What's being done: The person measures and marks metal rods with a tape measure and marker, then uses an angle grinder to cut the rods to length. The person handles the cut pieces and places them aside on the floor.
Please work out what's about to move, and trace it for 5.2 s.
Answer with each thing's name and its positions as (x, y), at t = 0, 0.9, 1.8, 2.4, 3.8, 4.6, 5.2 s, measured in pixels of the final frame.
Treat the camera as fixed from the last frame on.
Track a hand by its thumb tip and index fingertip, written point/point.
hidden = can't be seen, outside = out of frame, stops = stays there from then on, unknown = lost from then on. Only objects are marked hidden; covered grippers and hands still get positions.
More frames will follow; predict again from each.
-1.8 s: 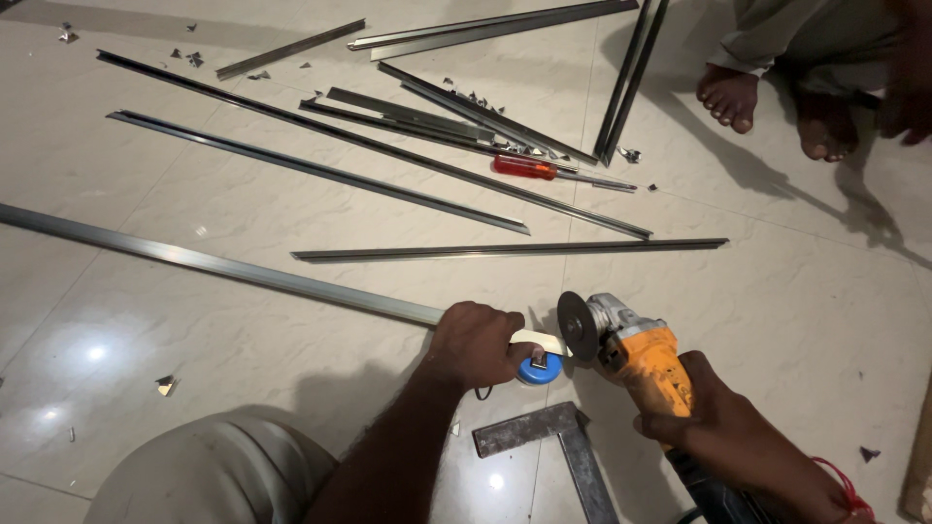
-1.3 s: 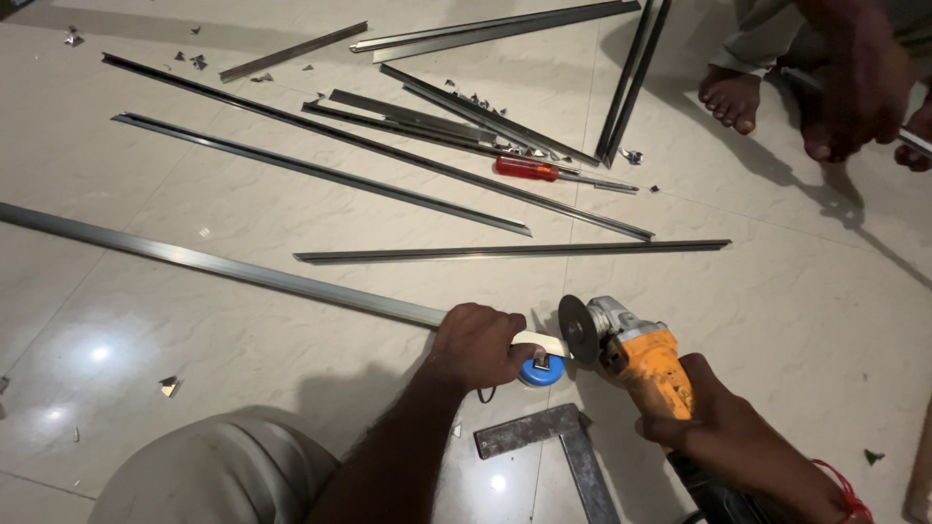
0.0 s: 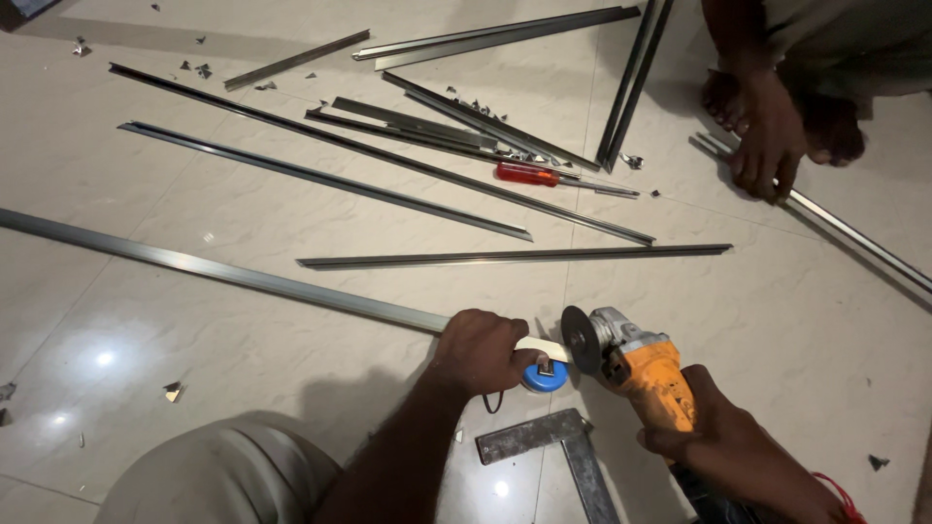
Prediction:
orange angle grinder: (657, 386) (660, 394) (693, 399) (682, 412) (592, 406) stops
long grey metal strip: (265, 282) (268, 283) (259, 275) (249, 270) (230, 267) stops
left hand: (540, 359)/(518, 346) (541, 358)/(520, 347) (519, 346)/(507, 338) (501, 341)/(470, 314) (467, 343)/(423, 323) stops
right hand: (642, 436)/(670, 404) (649, 450)/(668, 401) (677, 425)/(684, 407) (670, 424)/(664, 406) (590, 440)/(585, 392) (584, 435)/(591, 397) (586, 437)/(591, 397)

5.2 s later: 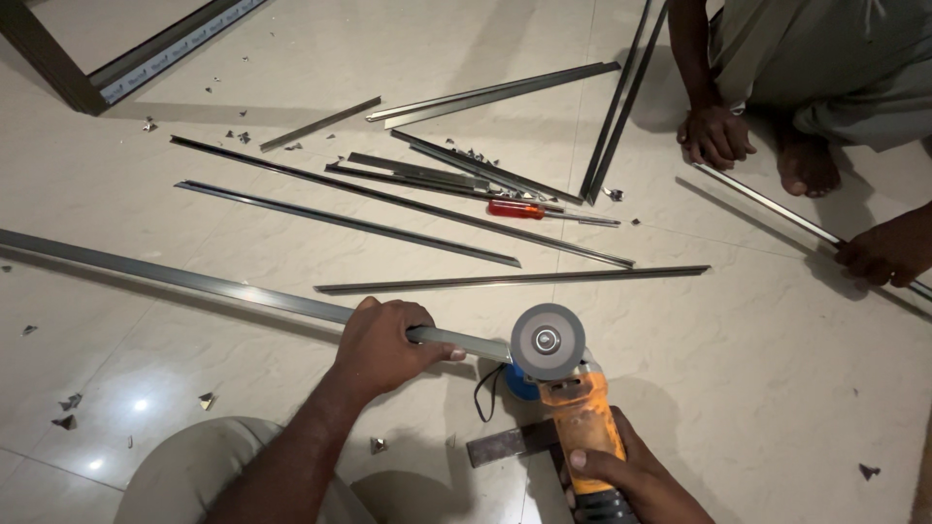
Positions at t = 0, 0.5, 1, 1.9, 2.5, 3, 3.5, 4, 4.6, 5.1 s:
right hand: (571, 445)/(585, 413) (565, 446)/(575, 409) (565, 448)/(577, 414) (564, 450)/(579, 415) (563, 452)/(577, 416) (564, 453)/(577, 414) (559, 455)/(573, 415) (558, 460)/(568, 417) (556, 458)/(566, 424) (585, 428)/(585, 411)

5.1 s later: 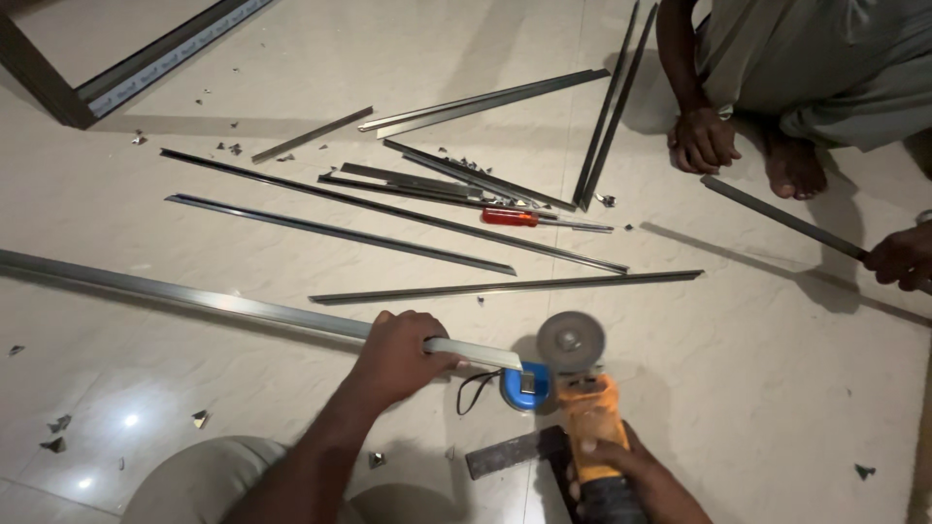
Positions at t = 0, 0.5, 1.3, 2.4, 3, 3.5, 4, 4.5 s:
orange angle grinder: (591, 421) (653, 403) (676, 399) (755, 388) (728, 329) (645, 140) stops
long grey metal strip: (255, 309) (271, 313) (271, 313) (256, 272) (238, 275) (227, 281) (208, 260) (224, 285)
medium-length metal channel strip: (507, 287) (507, 287) (507, 287) (507, 287) (505, 294) (403, 218) (465, 278) (469, 306)
left hand: (463, 366)/(439, 353) (582, 493)/(627, 453) (587, 502)/(620, 426) (454, 322)/(428, 314) (439, 330)/(435, 318) (446, 342)/(446, 332) (468, 306)/(455, 280) (346, 320)/(397, 303)
right hand: (584, 437)/(584, 419) (644, 416)/(622, 428) (684, 406)/(653, 415) (725, 393)/(752, 395) (531, 305)/(535, 293) (438, 237)/(447, 230) (470, 281)/(484, 274) (465, 309)/(474, 298)

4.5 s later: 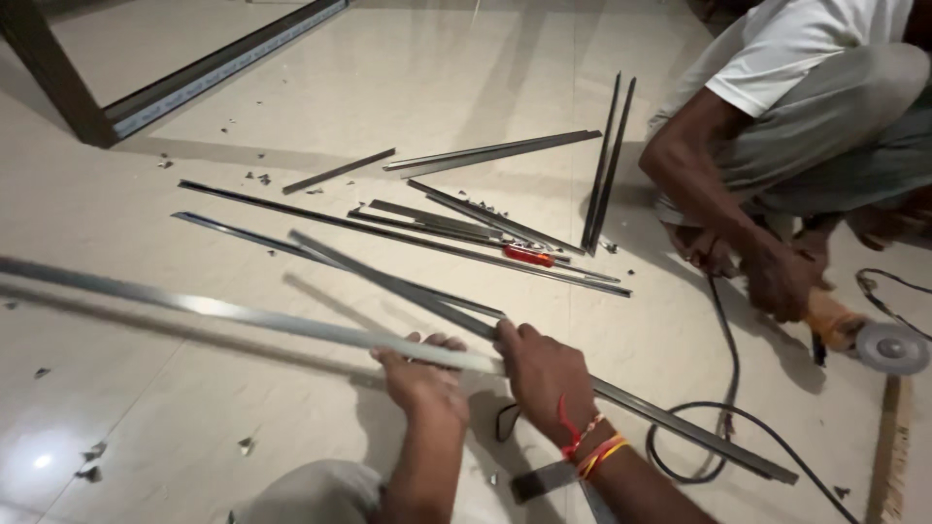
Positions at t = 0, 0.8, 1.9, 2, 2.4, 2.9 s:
long grey metal strip: (262, 319) (292, 330) (288, 336) (289, 336) (286, 337) (285, 343)
medium-length metal channel strip: (524, 346) (349, 330) (363, 333) (375, 334) (364, 333) (377, 347)
left hand: (376, 355)/(423, 340) (415, 363)/(404, 344) (367, 370)/(417, 358) (366, 368)/(416, 356) (361, 369)/(406, 359) (365, 366)/(389, 357)
right hand: (499, 347)/(505, 337) (369, 352)/(372, 336) (585, 430)/(592, 370) (587, 452)/(593, 386) (580, 445)/(579, 395) (576, 438)/(572, 406)

